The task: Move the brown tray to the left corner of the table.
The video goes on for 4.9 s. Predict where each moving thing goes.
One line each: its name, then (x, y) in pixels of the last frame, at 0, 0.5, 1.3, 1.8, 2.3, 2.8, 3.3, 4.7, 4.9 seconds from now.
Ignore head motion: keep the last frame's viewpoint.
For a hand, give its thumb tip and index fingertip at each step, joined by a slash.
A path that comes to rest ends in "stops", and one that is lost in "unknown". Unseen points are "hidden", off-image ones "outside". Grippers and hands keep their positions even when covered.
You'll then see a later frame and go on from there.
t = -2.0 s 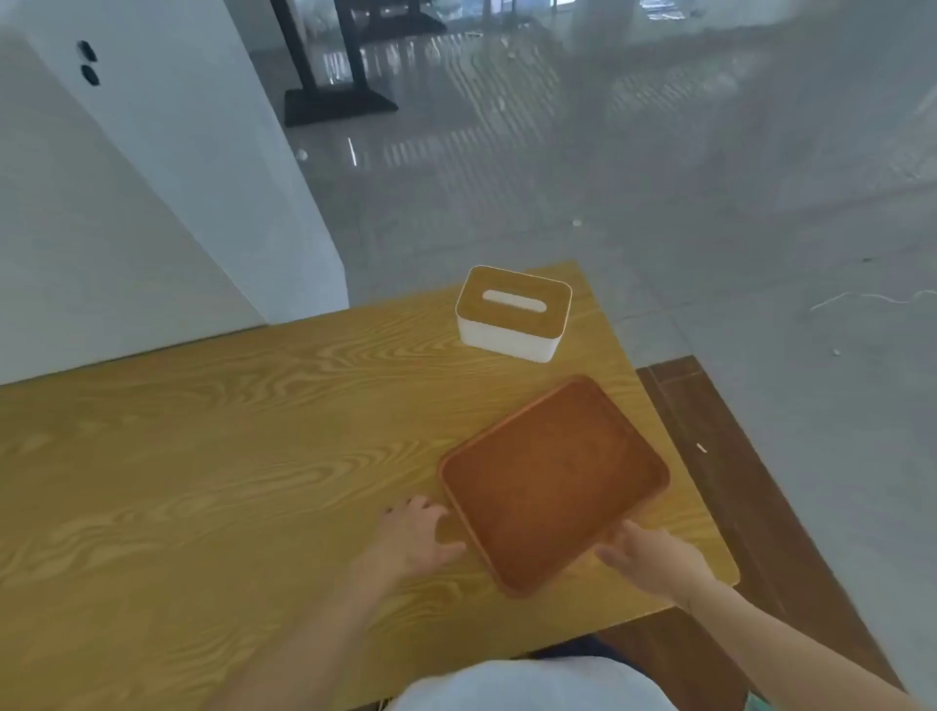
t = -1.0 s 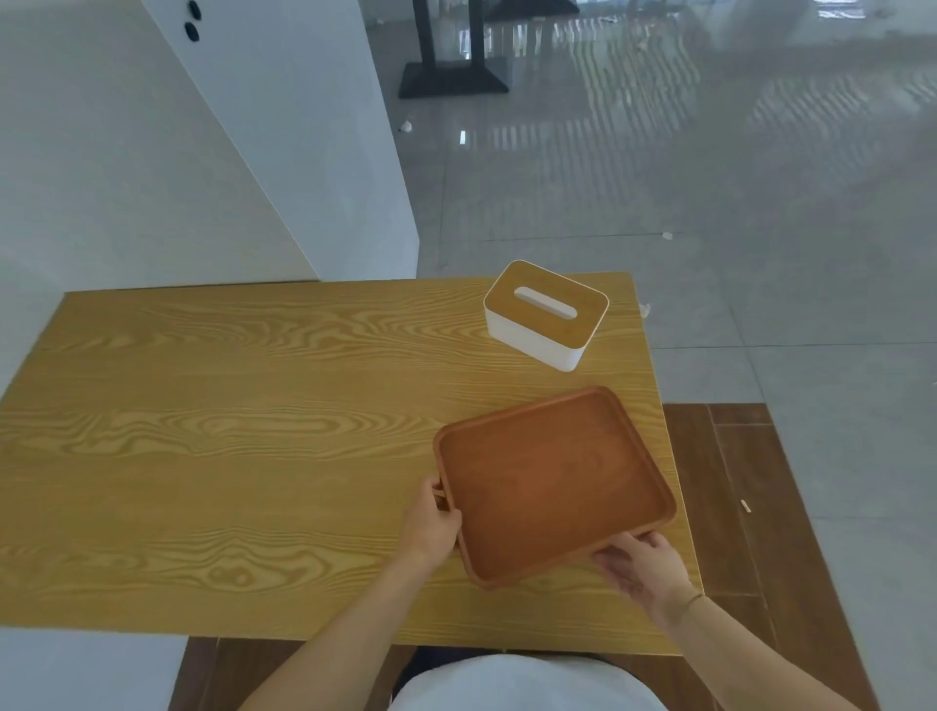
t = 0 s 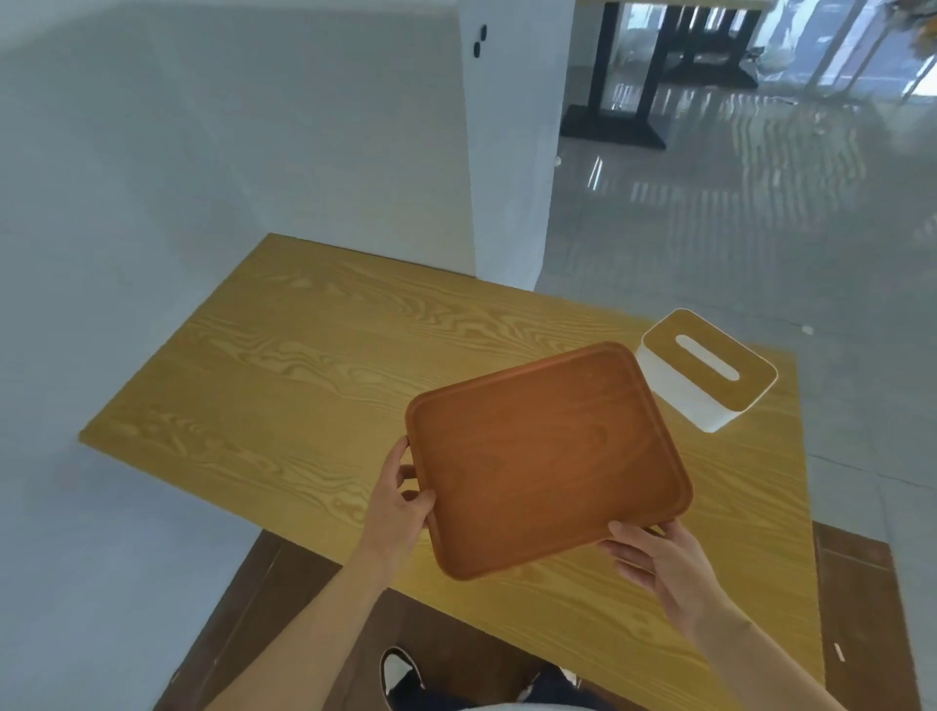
brown wooden tray: (548, 459) (308, 467) (244, 440) (333, 390) (371, 379) (372, 367) (373, 364) (376, 329) (385, 316)
left hand: (430, 491)/(410, 434) (188, 542)/(153, 495) (142, 498)/(114, 458) (244, 410)/(237, 371) (293, 370)/(308, 341) (305, 349)/(316, 327) (306, 349)/(314, 330) (314, 361)/(312, 315) (324, 348)/(322, 302)
right hand: (610, 527)/(622, 498) (368, 514)/(387, 488) (303, 471)/(321, 459) (368, 435)/(381, 442) (384, 430)/(390, 442) (377, 418)/(379, 431) (381, 417)/(379, 433) (398, 387)/(448, 360) (405, 372)/(454, 346)

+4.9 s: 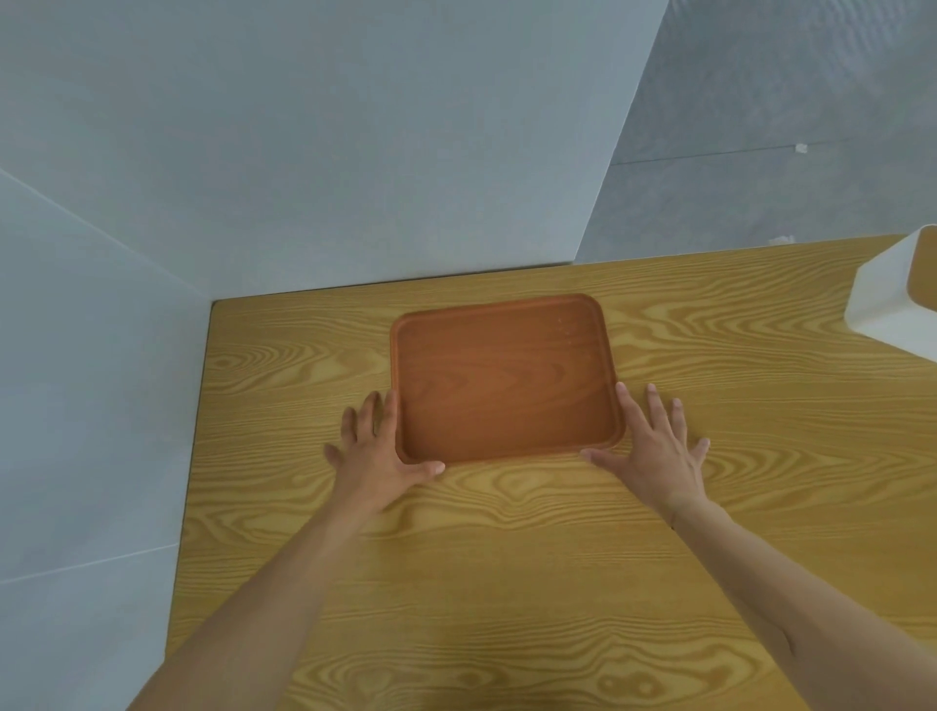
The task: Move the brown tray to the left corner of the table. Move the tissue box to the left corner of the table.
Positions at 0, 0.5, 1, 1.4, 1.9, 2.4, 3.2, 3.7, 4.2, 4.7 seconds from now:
brown wooden tray: (505, 378) (497, 339) stops
left hand: (446, 464)/(387, 388) (439, 426)/(385, 352) (438, 420)/(385, 349) (412, 421)/(389, 386) (433, 428)/(426, 410) (646, 562)/(637, 513) outside outside/(913, 555) (922, 475)/(870, 428) outside
right hand: (582, 450)/(623, 383) (568, 409)/(609, 347) (567, 408)/(607, 345) (590, 405)/(609, 370) (613, 455)/(618, 430) (847, 649)/(843, 597) outside outside outside outside

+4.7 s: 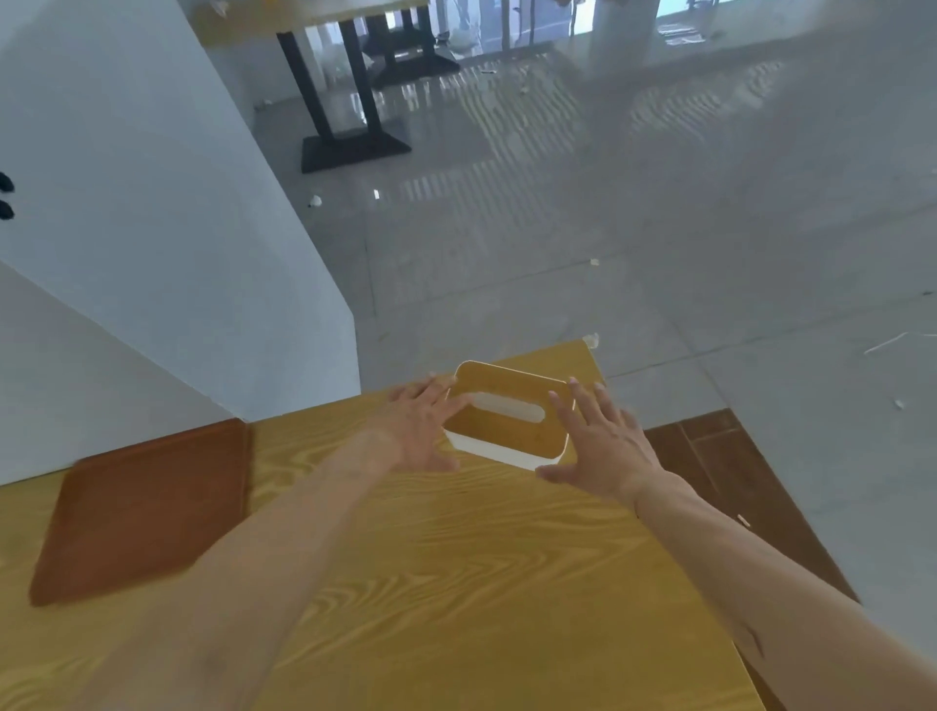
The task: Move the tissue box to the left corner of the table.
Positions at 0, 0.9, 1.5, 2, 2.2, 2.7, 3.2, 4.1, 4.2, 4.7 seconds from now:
white tissue box with wooden lid: (508, 413) (509, 422) (486, 466) (427, 540) (372, 597) outside outside outside outside outside
left hand: (459, 463)/(468, 387) (475, 459)/(490, 372) (464, 528)/(454, 423) (407, 630)/(379, 501) (349, 710)/(310, 569) outside outside outside outside outside
right hand: (536, 469)/(554, 385) (531, 465)/(525, 377) (532, 513)/(492, 417) (485, 593)/(428, 485) (435, 655)/(363, 546) outside outside outside outside outside

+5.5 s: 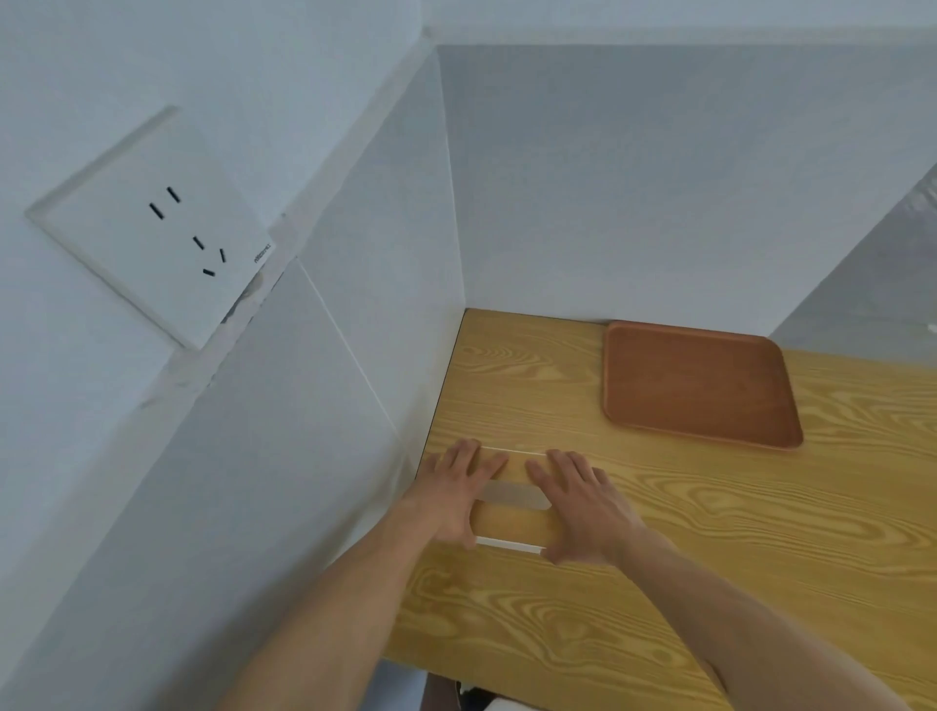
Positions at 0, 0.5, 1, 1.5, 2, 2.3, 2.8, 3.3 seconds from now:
white tissue box with wooden lid: (512, 498) (515, 497) (512, 490) (505, 424) (501, 372) (499, 351) (500, 321) (502, 312)
left hand: (469, 541)/(501, 449) (478, 561)/(489, 480) (478, 587)/(485, 504) (502, 499)/(485, 435) (506, 432)/(484, 379) (494, 415)/(483, 361) (490, 379)/(482, 328) (483, 371)/(485, 315)
right hand: (546, 556)/(533, 458) (542, 577)/(538, 500) (542, 578)/(535, 507) (530, 495)/(525, 435) (517, 422)/(515, 377) (516, 395)/(512, 357) (516, 360)/(512, 324) (519, 360)/(515, 314)

